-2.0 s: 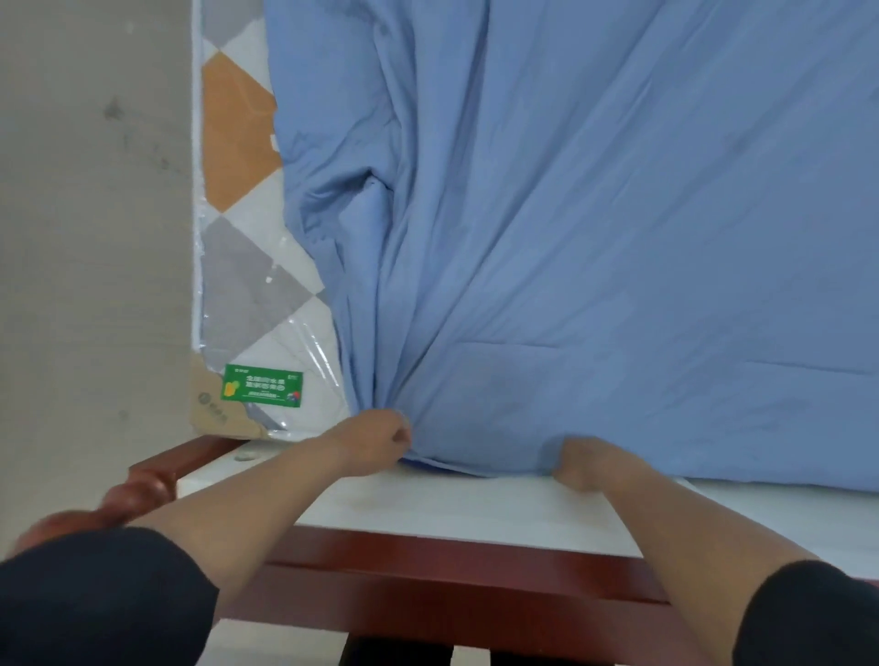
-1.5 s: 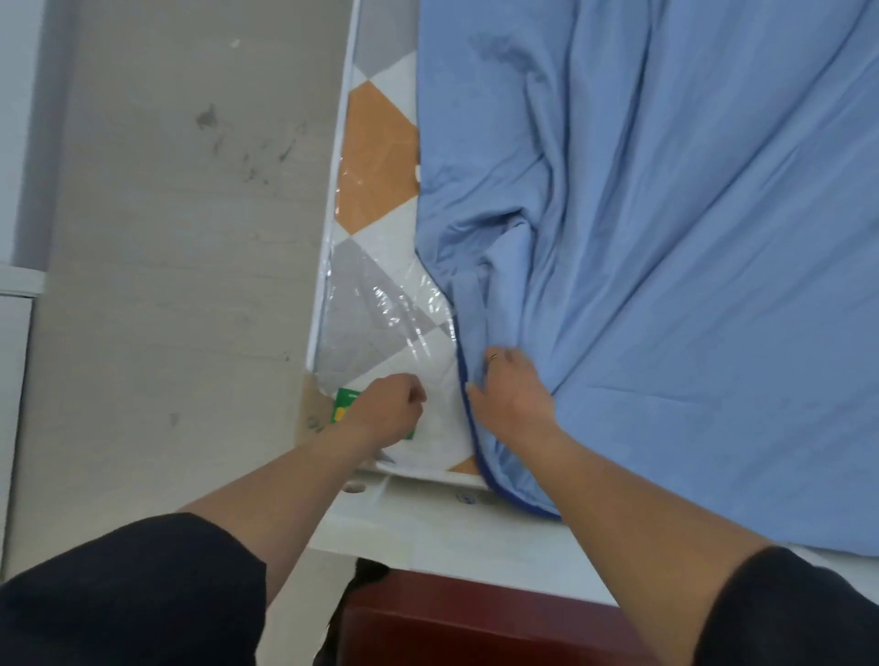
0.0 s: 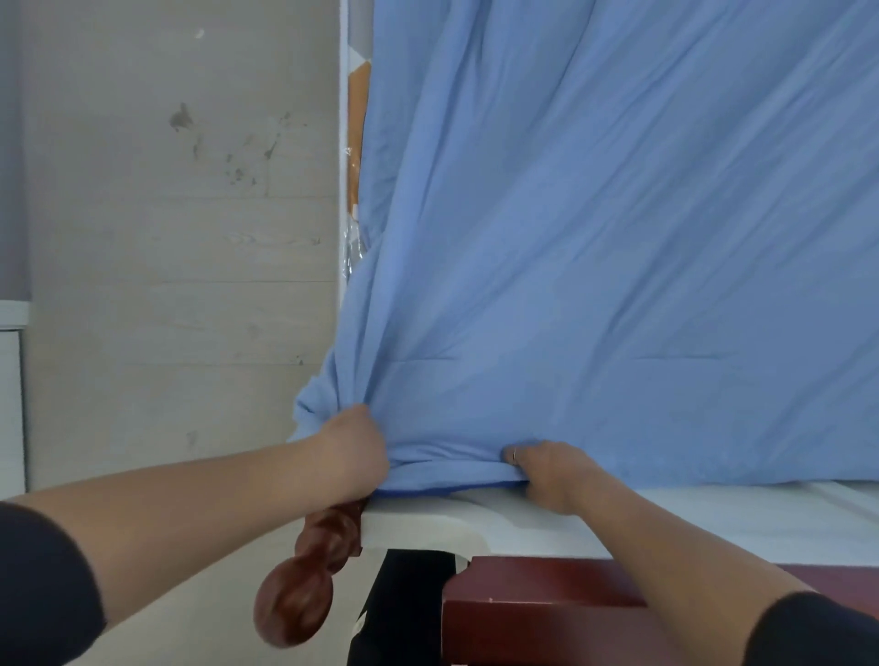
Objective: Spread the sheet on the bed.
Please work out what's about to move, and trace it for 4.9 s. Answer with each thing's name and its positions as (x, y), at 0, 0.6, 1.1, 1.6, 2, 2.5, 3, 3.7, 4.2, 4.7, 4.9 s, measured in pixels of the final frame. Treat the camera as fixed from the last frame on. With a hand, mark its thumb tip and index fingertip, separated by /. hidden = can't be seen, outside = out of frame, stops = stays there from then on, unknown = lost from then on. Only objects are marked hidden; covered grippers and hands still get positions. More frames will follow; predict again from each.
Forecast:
light blue bed sheet: (618, 240) (586, 226) (574, 227) (572, 234) (561, 248) (530, 246) (474, 249) (452, 260) (523, 131) (508, 31) outside
right hand: (528, 480)/(510, 468) (501, 467)/(507, 464) (395, 431)/(428, 435) (273, 416)/(358, 390) (354, 438)/(351, 425) (338, 447)/(352, 463) (307, 449)/(299, 450) (277, 463)/(323, 464) (262, 330)/(262, 336) (332, 84)/(380, 99) (325, 85)/(372, 100)

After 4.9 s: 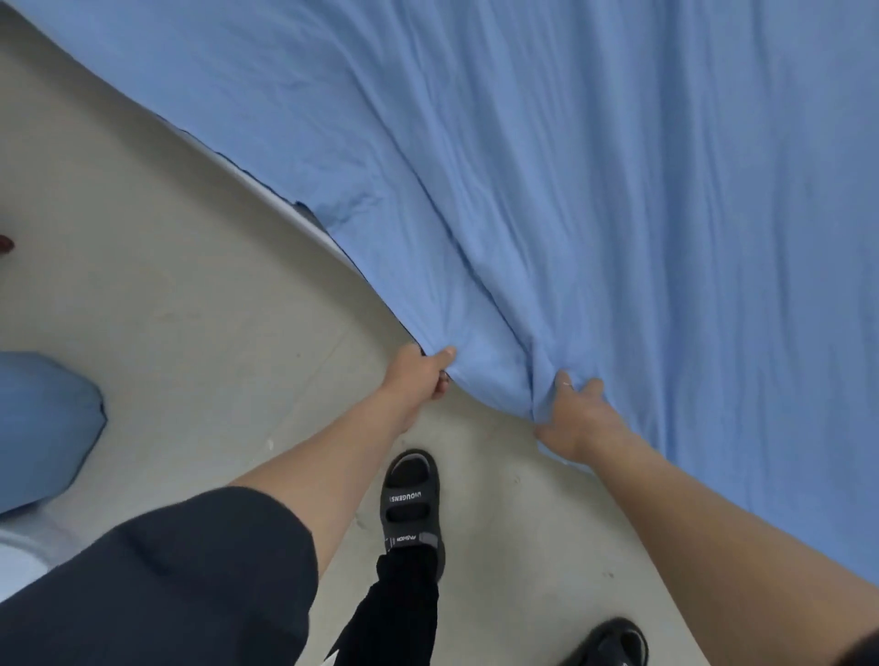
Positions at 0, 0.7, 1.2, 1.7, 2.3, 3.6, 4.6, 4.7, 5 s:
light blue bed sheet: (584, 206) (498, 179) (387, 31) outside outside outside outside outside outside
left hand: (453, 352)/(451, 360) (380, 425)/(385, 423) (262, 357)/(265, 357) (274, 171)/(295, 207) (145, 240)/(157, 261) outside outside outside outside
right hand: (542, 424)/(561, 385) (526, 424)/(543, 407) (354, 250)/(362, 256) (296, 136)/(309, 147) (237, 113)/(237, 108) outside outside outside outside

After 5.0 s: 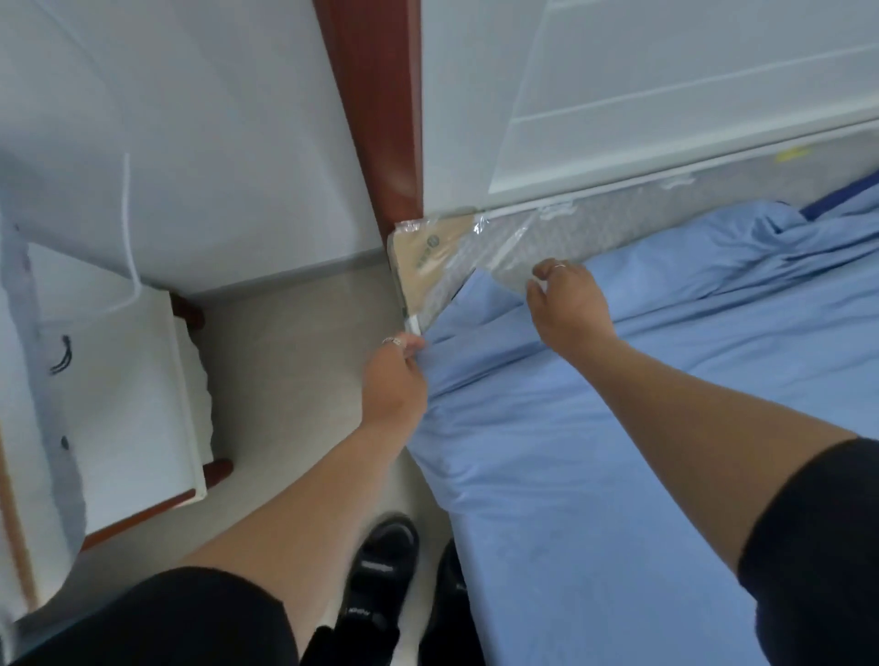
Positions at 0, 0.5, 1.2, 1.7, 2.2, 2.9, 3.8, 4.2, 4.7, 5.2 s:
light blue bed sheet: (646, 460) (686, 374) (634, 324) (608, 332) (632, 338) (591, 378) (638, 387) (707, 513) (589, 402) (581, 371)
left hand: (401, 364)/(423, 347) (434, 307)/(432, 320) (311, 280)/(327, 273) (300, 279)/(310, 278) (442, 315)/(428, 271) (434, 296)/(426, 272) (416, 367)/(421, 340) (459, 526)/(466, 525) (355, 299)/(365, 296) (352, 273)/(353, 278)
right hand: (539, 281)/(541, 273) (471, 273)/(470, 251) (415, 282)/(403, 228) (475, 352)/(499, 311) (505, 303)/(505, 264) (527, 271)/(515, 258) (581, 303)/(568, 291) (761, 423)/(745, 417) (539, 250)/(528, 256) (520, 213)/(524, 209)

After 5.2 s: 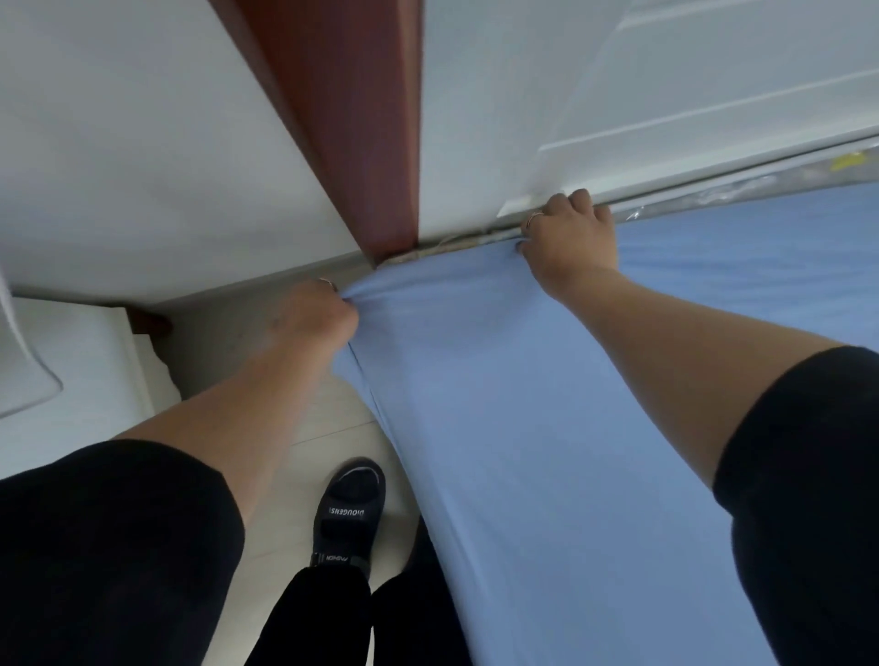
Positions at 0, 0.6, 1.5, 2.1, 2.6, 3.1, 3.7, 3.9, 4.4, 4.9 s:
light blue bed sheet: (597, 433) (711, 444) (740, 392) (760, 377) (812, 396) (796, 386) (840, 352) (878, 391) stops
left hand: (334, 309)/(336, 311) (485, 338)/(495, 316) (611, 267)/(608, 247) (622, 254)/(620, 262) (687, 242)/(666, 259) (690, 275)/(667, 280) (643, 241)/(657, 217) (757, 244)/(759, 226) outside outside
right hand: (533, 238)/(537, 229) (683, 303)/(663, 287) (769, 276)/(758, 236) (810, 237)/(807, 207) outside outside (861, 200)/(866, 173) outside outside outside

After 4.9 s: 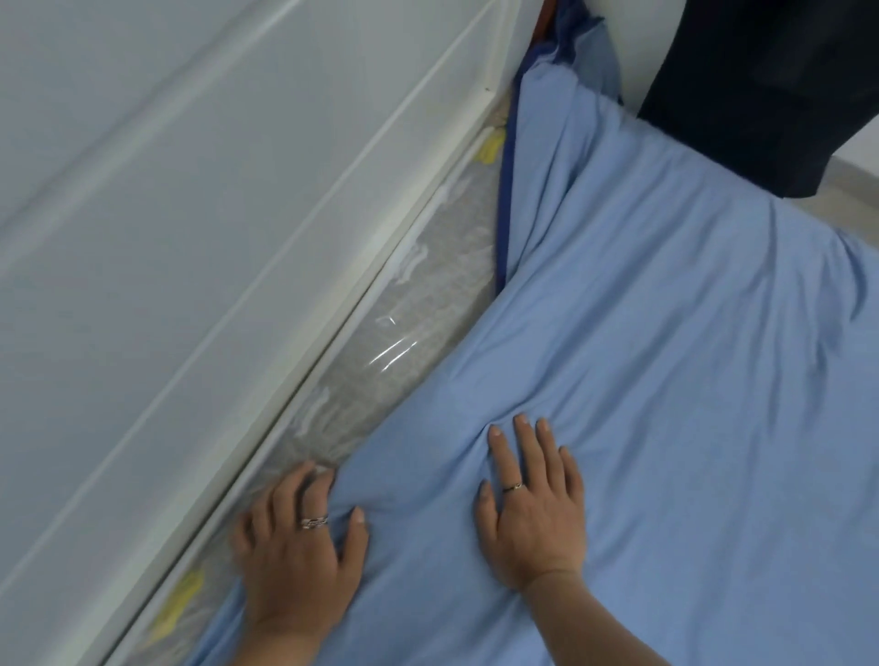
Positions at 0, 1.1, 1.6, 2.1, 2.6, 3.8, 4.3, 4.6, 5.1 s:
light blue bed sheet: (646, 398) (624, 462) (677, 450) (582, 417) (609, 348) (629, 325) (605, 306) (604, 293) (595, 277)
left hand: (353, 511)/(325, 478) (444, 447)/(429, 457) (518, 542)/(544, 492) (382, 420)/(373, 374) (423, 371)/(380, 334) (426, 371)/(382, 337) (422, 369)/(384, 329) (420, 375)/(383, 328) (420, 379)/(384, 327)
right hand: (491, 483)/(505, 424) (576, 252)/(559, 247) (615, 170)/(572, 154) (546, 196)/(522, 197) (626, 110)/(594, 99) (709, 122)/(710, 127) (595, 95)/(595, 99) unknown

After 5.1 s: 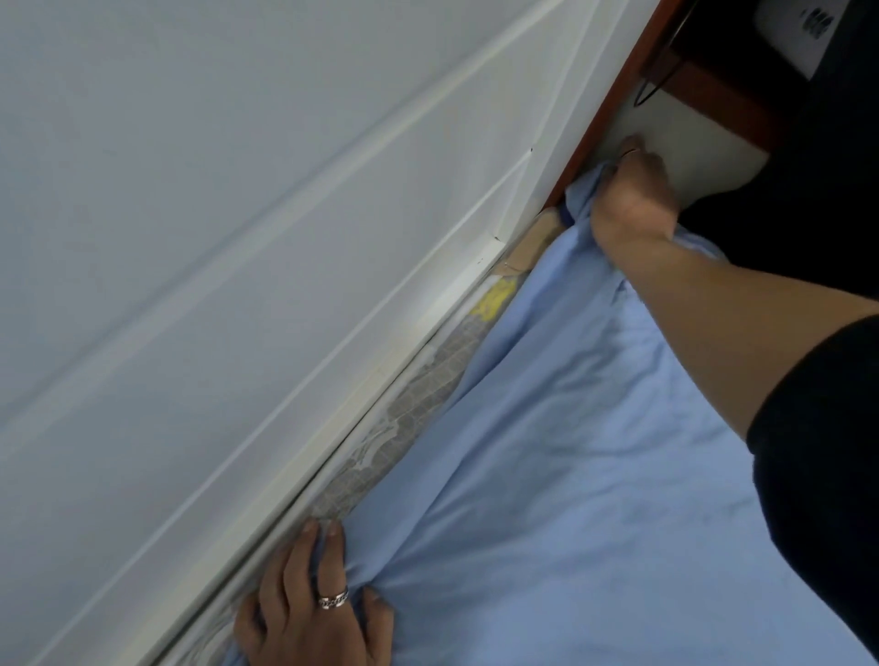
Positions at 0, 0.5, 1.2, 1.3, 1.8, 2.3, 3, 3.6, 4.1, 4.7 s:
light blue bed sheet: (604, 488) (583, 484) (594, 524) (598, 529) (625, 605) outside outside hidden hidden hidden
left hand: (366, 595)/(331, 520) (370, 595)/(333, 520) (373, 588)/(324, 523) (372, 592)/(323, 526) (378, 596)/(327, 532) outside outside unknown
right hand: (605, 174)/(619, 169) (595, 204)/(605, 196) (528, 275)/(530, 285) (530, 286)/(524, 284) (418, 578)/(449, 498) (426, 557)/(458, 491) outside outside unknown

